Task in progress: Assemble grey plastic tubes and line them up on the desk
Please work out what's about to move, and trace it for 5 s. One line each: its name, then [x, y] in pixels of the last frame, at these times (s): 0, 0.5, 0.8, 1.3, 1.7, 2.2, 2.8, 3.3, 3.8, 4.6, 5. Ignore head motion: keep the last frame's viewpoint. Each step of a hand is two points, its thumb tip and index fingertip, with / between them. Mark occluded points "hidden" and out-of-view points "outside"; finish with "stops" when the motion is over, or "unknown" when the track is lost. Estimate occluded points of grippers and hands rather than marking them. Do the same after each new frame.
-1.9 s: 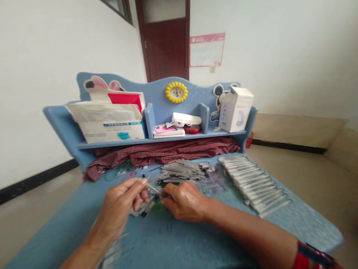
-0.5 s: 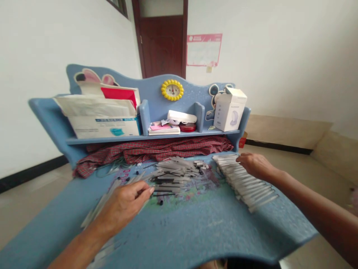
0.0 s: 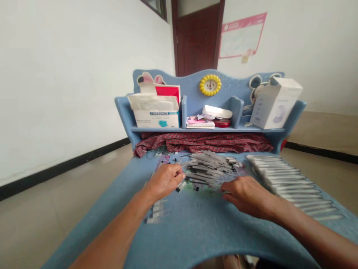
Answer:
grey plastic pen tube: hidden hidden hidden hidden hidden hidden hidden [189, 180] [181, 163] [195, 173] [195, 178]
thin black pen refill: hidden hidden hidden hidden [200, 180] [211, 171] [211, 171] [206, 175] hidden hidden hidden
left hand: [184, 176]/[180, 182] [184, 178]/[181, 183] [185, 179]/[182, 185] [191, 180]/[194, 176] [182, 173]/[187, 171] [181, 172]/[186, 172] [184, 175]/[189, 175] [186, 182]/[192, 182] [183, 163]/[183, 159] [195, 179]/[195, 177] [197, 182]/[197, 181]
right hand: [226, 195]/[229, 198] [207, 181]/[209, 182] [207, 179]/[209, 181] [199, 177]/[202, 179] [209, 183]/[211, 183] [224, 174]/[226, 179] [227, 174]/[228, 176] [224, 173]/[224, 178] [199, 192]/[198, 191] [209, 158]/[206, 156] [210, 159]/[210, 160]

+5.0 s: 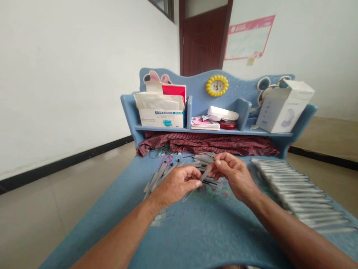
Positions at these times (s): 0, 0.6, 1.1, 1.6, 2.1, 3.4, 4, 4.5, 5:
left hand: [202, 184]/[202, 183] [204, 185]/[202, 184] [204, 186]/[203, 184] [201, 188]/[202, 186] [199, 187]/[200, 187] [200, 186]/[200, 186] [199, 188]/[200, 187] [194, 185]/[192, 187] [189, 174]/[188, 182]
right hand: [217, 161]/[216, 162] [215, 164]/[211, 166] [213, 167]/[211, 167] [213, 174]/[214, 177] [213, 173]/[213, 179] [210, 172]/[216, 184] [208, 174]/[218, 185] [214, 168]/[216, 176] [221, 181]/[223, 184]

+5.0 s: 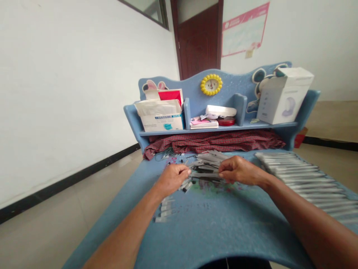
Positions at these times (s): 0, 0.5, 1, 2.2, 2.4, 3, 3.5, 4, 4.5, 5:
grey plastic pen tube: [207, 175] [211, 167] [204, 175] [201, 174] [201, 174] [200, 171] [202, 168] [280, 156] [283, 165] hidden
left hand: [190, 173]/[190, 180] [193, 184]/[193, 189] [182, 163]/[182, 160] [188, 167]/[187, 169] [188, 167]/[187, 170] [190, 165]/[188, 169] [197, 162]/[196, 168] [202, 172]/[199, 178] [202, 174]/[200, 178] [204, 178]/[201, 182]
right hand: [221, 176]/[223, 179] [220, 169]/[223, 172] [214, 176]/[219, 181] [209, 179]/[210, 184] [210, 179]/[211, 183] [209, 176]/[211, 178] [210, 175]/[208, 173] [297, 161]/[290, 163] [302, 166]/[296, 167] [260, 164]/[260, 165]

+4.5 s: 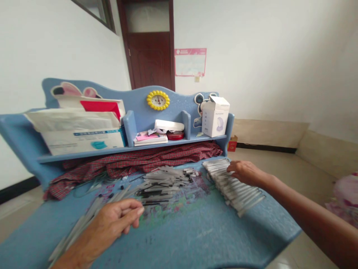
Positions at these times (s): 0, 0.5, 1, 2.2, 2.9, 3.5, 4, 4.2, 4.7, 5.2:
thin black pen refill: hidden hidden hidden hidden hidden hidden hidden hidden [153, 205] [160, 195]
left hand: [143, 209]/[143, 214] [145, 213]/[144, 219] [143, 219]/[141, 225] [131, 208]/[130, 215] [132, 210]/[131, 216] [128, 204]/[127, 209] [135, 220]/[140, 219] [131, 219]/[139, 215] [126, 218]/[130, 215] [124, 219]/[130, 217]
right hand: [232, 174]/[229, 175] [205, 179]/[206, 179] [202, 186]/[201, 180] [169, 202]/[171, 205] [159, 204]/[161, 204] [156, 202]/[159, 204] [141, 214]/[143, 219] [148, 197]/[150, 196] [167, 209]/[167, 212] [174, 192]/[177, 194]

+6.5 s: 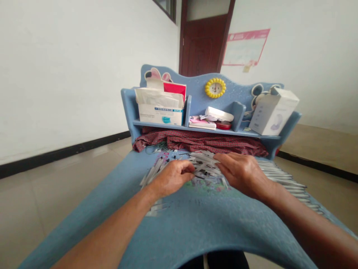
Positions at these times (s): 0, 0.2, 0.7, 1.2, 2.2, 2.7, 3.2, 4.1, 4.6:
left hand: [194, 176]/[196, 177] [195, 180]/[197, 181] [194, 177]/[195, 177] [193, 177]/[193, 177] [192, 177]/[193, 177] [192, 177]/[193, 177] [191, 178]/[193, 177] [193, 180]/[193, 179] [194, 184]/[194, 183]
right hand: [221, 166]/[216, 166] [222, 166]/[218, 161] [225, 178]/[222, 180] [207, 175]/[205, 178] [209, 157]/[209, 157] [208, 159]/[208, 159] [207, 160]/[208, 161] [208, 167]/[208, 168] [207, 167]/[211, 180]

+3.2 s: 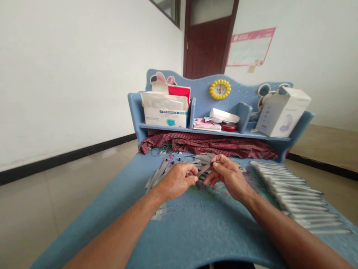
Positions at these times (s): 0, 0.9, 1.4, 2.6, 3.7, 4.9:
grey plastic pen tube: [202, 171] [204, 176] [205, 180] [205, 179] [208, 175] [217, 168]
left hand: [196, 181]/[198, 180] [198, 183]/[198, 182] [199, 188]/[199, 186] [200, 187]/[200, 186] [201, 180]/[203, 179] [210, 189]/[209, 195]
right hand: [213, 163]/[214, 164] [214, 170]/[213, 171] [212, 170]/[217, 183] [212, 173]/[216, 183] [212, 168]/[215, 173] [227, 182]/[228, 180]

